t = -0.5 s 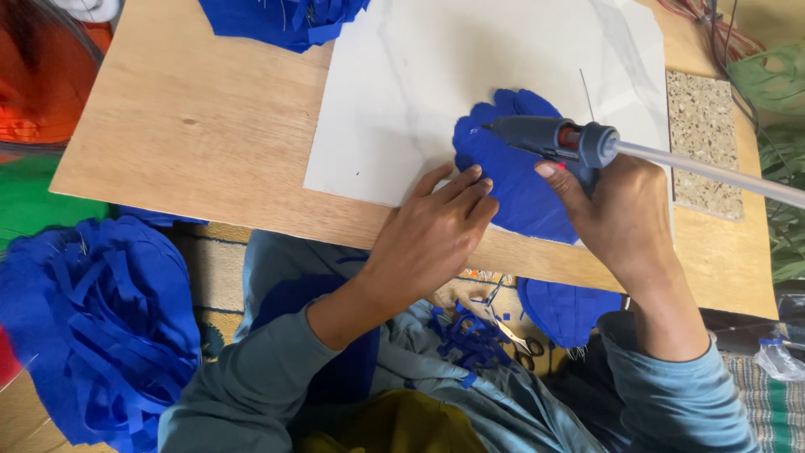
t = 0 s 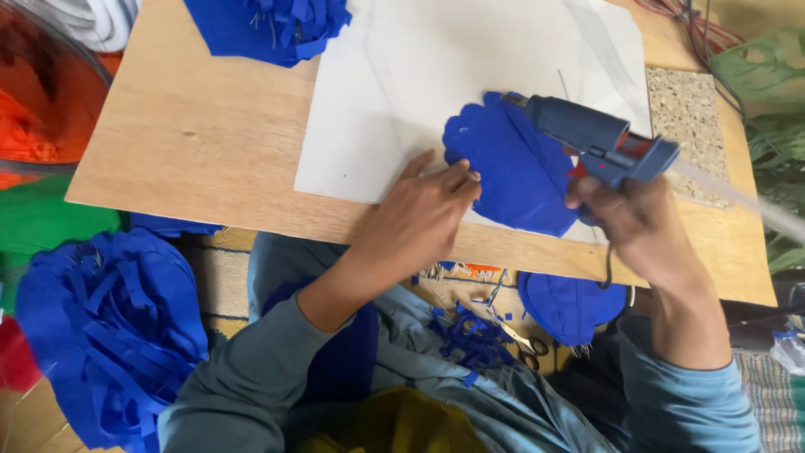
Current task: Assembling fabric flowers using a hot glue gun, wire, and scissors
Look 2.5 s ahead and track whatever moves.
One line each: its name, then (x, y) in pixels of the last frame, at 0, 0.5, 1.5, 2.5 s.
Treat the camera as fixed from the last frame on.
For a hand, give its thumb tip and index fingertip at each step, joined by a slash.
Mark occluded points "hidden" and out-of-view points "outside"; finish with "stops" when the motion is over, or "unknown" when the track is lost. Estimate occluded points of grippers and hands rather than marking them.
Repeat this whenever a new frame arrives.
blue-grey hot glue gun: (591, 135) (727, 202) (722, 192) (722, 192)
narrow blue fabric strip: hidden hidden (436, 195) (413, 213)
left hand: (452, 207)/(473, 184) (468, 189)/(475, 189) (504, 155)/(512, 159) (487, 174)/(495, 177)
right hand: (592, 185)/(577, 164) (727, 237)/(753, 205) (733, 226)/(765, 189) (596, 122)/(597, 129)

